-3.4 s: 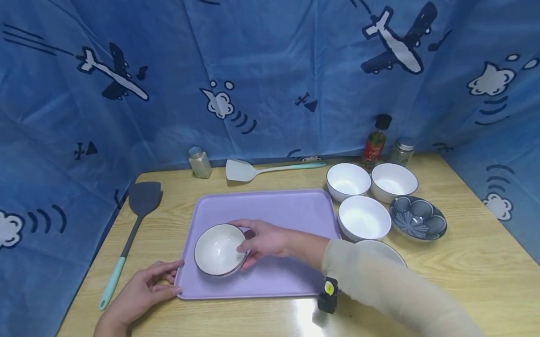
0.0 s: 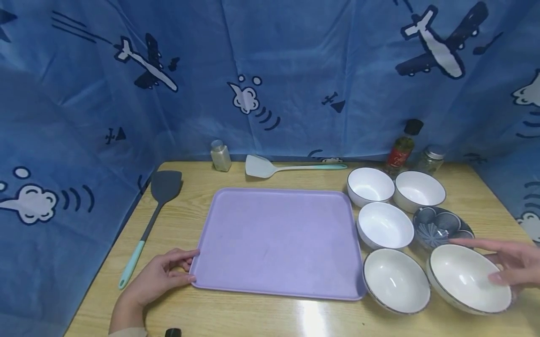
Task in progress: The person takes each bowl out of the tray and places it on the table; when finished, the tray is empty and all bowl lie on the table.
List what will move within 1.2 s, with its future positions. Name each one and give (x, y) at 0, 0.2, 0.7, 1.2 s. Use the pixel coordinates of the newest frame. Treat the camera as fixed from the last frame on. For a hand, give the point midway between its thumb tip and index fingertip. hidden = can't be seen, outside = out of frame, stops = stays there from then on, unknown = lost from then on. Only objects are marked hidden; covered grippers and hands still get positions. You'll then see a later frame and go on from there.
right hand: (453, 249) (454, 253) (453, 257) (452, 260)

